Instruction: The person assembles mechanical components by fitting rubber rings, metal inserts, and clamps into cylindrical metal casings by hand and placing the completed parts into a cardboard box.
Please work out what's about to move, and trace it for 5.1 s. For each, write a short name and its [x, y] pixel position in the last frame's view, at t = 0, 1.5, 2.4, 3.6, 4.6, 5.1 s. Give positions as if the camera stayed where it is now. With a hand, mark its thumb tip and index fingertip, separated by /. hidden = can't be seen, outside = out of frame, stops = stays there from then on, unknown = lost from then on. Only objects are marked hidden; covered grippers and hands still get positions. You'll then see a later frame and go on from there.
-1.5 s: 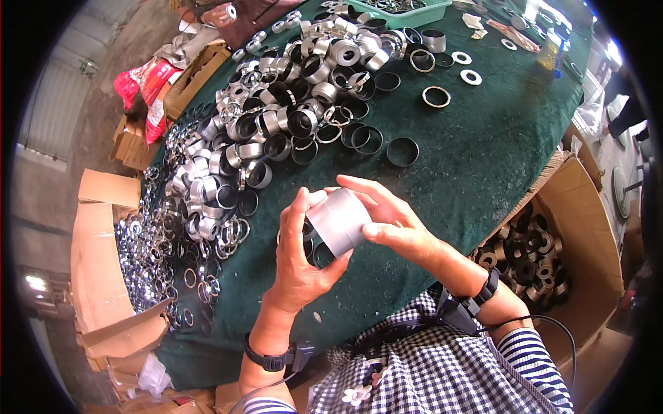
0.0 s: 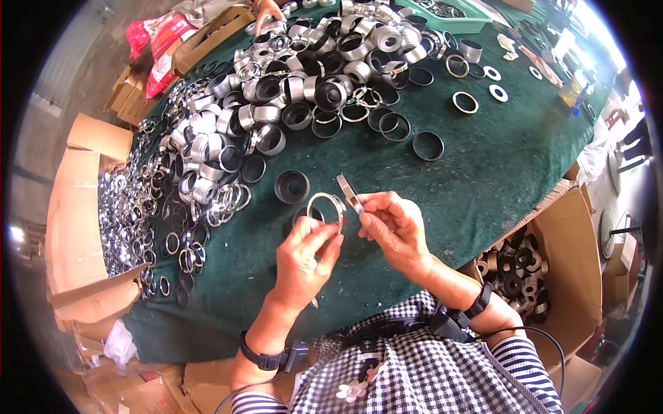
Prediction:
silver cylindrical metal casing: hidden [395, 212] [395, 212] [372, 214] [395, 216] [390, 214]
shiny metal ring: [325, 212] [281, 263] [315, 243] hidden [296, 269] [303, 268]
shiny metal ring: [350, 195] [288, 259] [325, 241] hidden [394, 217] [389, 216]
left hand: [338, 238]/[338, 229] [300, 288]/[290, 284] [330, 280]/[326, 267] [262, 268]/[260, 255] [284, 267]/[276, 247] [314, 271]/[290, 240]
right hand: [360, 219]/[361, 211] [312, 273]/[303, 263] [349, 266]/[338, 237] [364, 225]/[369, 205] [397, 236]/[389, 205] [384, 238]/[370, 209]

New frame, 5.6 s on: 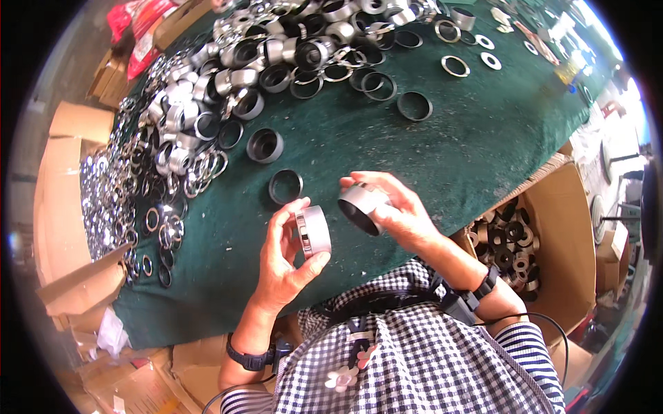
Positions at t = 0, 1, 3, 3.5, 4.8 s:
silver cylindrical metal casing: [314, 231] [539, 251] hidden hidden hidden
silver cylindrical metal casing: [363, 207] [545, 245] hidden hidden hidden
silver cylindrical metal casing: [265, 146] [268, 144] [338, 165] [323, 160] [335, 168]
silver cylindrical metal casing: [310, 55] [310, 55] [375, 157] [359, 147] [363, 155]
left hand: [328, 257]/[298, 201] [275, 165]/[267, 144] [323, 209]/[278, 147] [342, 198]/[292, 103] [341, 193]/[326, 131]
right hand: [372, 214]/[354, 176] [535, 248]/[540, 215] [354, 206]/[350, 119] [396, 183]/[365, 113] [362, 185]/[346, 121]

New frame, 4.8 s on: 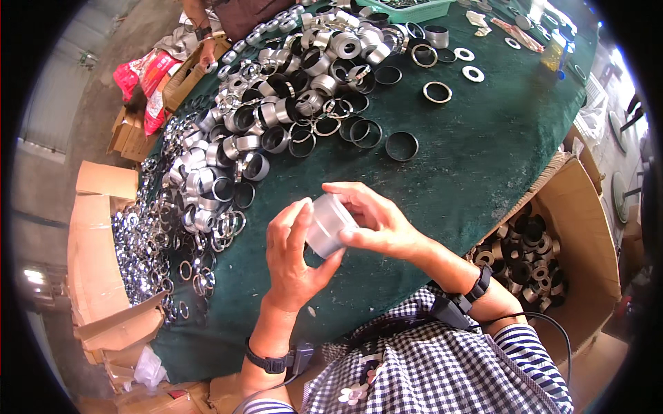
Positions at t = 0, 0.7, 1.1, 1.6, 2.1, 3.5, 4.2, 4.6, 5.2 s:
silver cylindrical metal casing: [320, 230] [330, 256] [330, 256] [330, 256] [330, 256] [334, 251] [336, 248] [367, 260] hidden
silver cylindrical metal casing: [338, 218] [372, 224] [372, 224] [372, 224] [372, 224] [380, 218] [374, 221] [373, 252] hidden
shiny metal ring: hidden [294, 237] [311, 222] [315, 222] [309, 216] [329, 253] [332, 251] hidden hidden
shiny metal ring: [401, 146] [381, 160] [312, 217] [316, 220] [313, 217] [370, 221] [365, 226] hidden hidden
left hand: [335, 245]/[306, 202] [303, 252]/[299, 246] [314, 249]/[314, 236] [328, 255]/[320, 245] [324, 248]/[316, 240] [337, 265]/[317, 235] [358, 265]/[342, 228] [383, 270]/[343, 224] [273, 181]/[258, 160]
right hand: [344, 241]/[327, 184] [389, 177]/[393, 174] [333, 246]/[332, 237] [330, 232]/[326, 224] [340, 242]/[339, 208] [379, 239]/[364, 220] [372, 239]/[353, 216] [378, 280]/[350, 249] [556, 247]/[566, 219]

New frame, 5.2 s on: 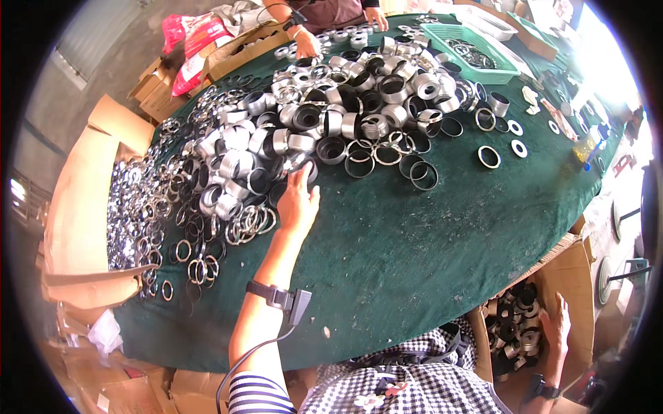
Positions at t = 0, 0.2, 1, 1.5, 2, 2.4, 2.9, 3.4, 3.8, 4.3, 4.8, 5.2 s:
silver cylindrical metal casing: [302, 169] [315, 178] [393, 243] [429, 242] [427, 258] [427, 255] [418, 252] [414, 249] [362, 262] stops
silver cylindrical metal casing: [331, 150] [331, 150] [404, 217] [409, 242] [415, 258] [415, 245] [422, 251] [421, 243] [410, 255] stops
shiny metal ring: [359, 164] [359, 164] [359, 164] [359, 164] [359, 164] [359, 164] [359, 164] [359, 164] [359, 164] [356, 165] [382, 204] [393, 220]
shiny metal ring: [424, 176] [424, 176] [424, 176] [424, 176] [424, 176] [424, 176] [424, 176] [424, 176] [424, 176] [422, 189] [398, 202] [413, 222]
left hand: [316, 189]/[308, 163] [325, 179]/[323, 155] [384, 247]/[385, 225] [412, 263]/[396, 213] [429, 261]/[403, 216] [413, 279]/[406, 200] [424, 260]/[392, 207] [406, 270]/[405, 208] [358, 275]/[342, 243] [359, 188]/[358, 171] [382, 225]/[381, 216] [399, 253]/[400, 246]
right hand: [546, 315]/[560, 292] [543, 290]/[552, 269] [409, 246]/[432, 189] [420, 280]/[440, 213] [416, 287]/[446, 226] [454, 274]/[435, 214] [414, 286]/[435, 219] [426, 268]/[420, 210] [406, 238]/[410, 212] [419, 205]/[423, 202] [393, 235]/[399, 227] [418, 249]/[422, 234]

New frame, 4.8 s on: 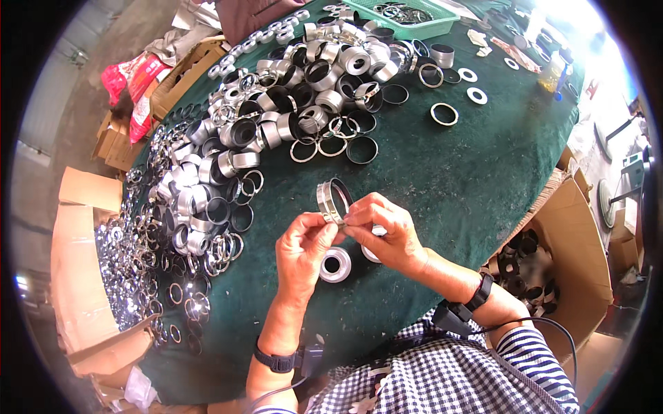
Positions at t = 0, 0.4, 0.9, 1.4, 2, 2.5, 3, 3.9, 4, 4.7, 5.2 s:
silver cylindrical metal casing: [334, 265] [334, 265] [334, 265] [334, 265] [334, 265] [334, 265] [334, 265] [334, 265] [334, 265] [442, 248] hidden
silver cylindrical metal casing: [375, 244] [375, 244] [375, 244] [375, 244] [375, 244] [376, 244] [378, 244] [374, 245] [374, 245] [458, 247] hidden
shiny metal ring: [327, 204] [343, 217] [351, 220] [354, 216] [388, 206] [387, 199] [329, 260] [334, 262] [334, 262] [439, 245] hidden
shiny metal ring: [339, 199] [355, 217] [369, 222] [373, 221] [423, 226] [425, 229] [377, 244] [373, 247] [373, 247] [457, 249] hidden
left hand: [332, 226]/[331, 216] [356, 251]/[352, 245] [343, 247]/[347, 223] [368, 253]/[366, 244] [329, 260]/[328, 249] [389, 215]/[384, 209] [304, 256]/[306, 250] [353, 271]/[330, 233] [353, 270]/[331, 232] [371, 266]/[341, 227] [201, 209]/[177, 203]
right hand: [349, 231]/[351, 223] [373, 243]/[373, 226] [367, 259]/[372, 247] [382, 251]/[387, 178] [416, 243]/[424, 218] [420, 248]/[421, 222] [379, 262]/[368, 237] [371, 267]/[356, 228] [370, 266]/[355, 230] [453, 260]/[453, 227] [546, 274]/[555, 248]

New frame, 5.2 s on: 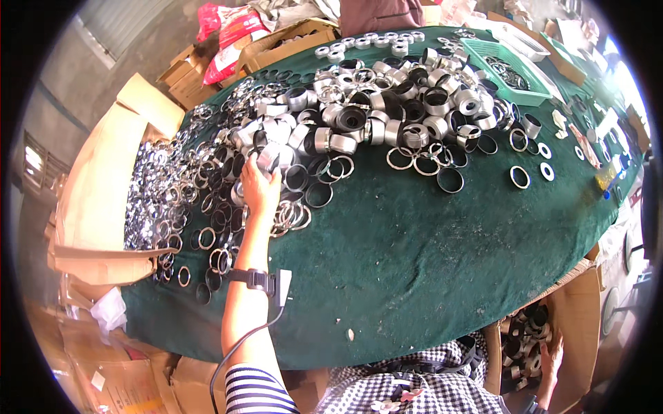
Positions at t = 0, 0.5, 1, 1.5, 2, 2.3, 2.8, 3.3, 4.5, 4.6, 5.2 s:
silver cylindrical metal casing: [268, 157] [327, 184] [414, 227] [461, 263] [465, 276] [465, 279] [463, 279] [458, 285] [458, 276] [455, 276] [450, 276]
silver cylindrical metal casing: hidden hidden [428, 243] [483, 274] [482, 285] [484, 288] [483, 285] [486, 287] [478, 282] [477, 282] [470, 274]
left hand: [277, 170]/[257, 153] [293, 161]/[278, 151] [414, 249]/[407, 216] [449, 284]/[454, 250] [449, 299]/[451, 292] [450, 307]/[453, 285] [470, 306]/[468, 244] [463, 312]/[467, 254] [474, 294]/[453, 240] [475, 295]/[454, 242] [450, 296]/[462, 244]
right hand: [544, 350]/[560, 330] [536, 318]/[546, 303] [466, 270]/[473, 241] [468, 291]/[483, 252] [467, 307]/[484, 253] [460, 308]/[486, 254] [464, 313]/[490, 257] [482, 308]/[481, 250] [464, 310]/[486, 250] [459, 312]/[485, 252] [474, 297]/[471, 241]

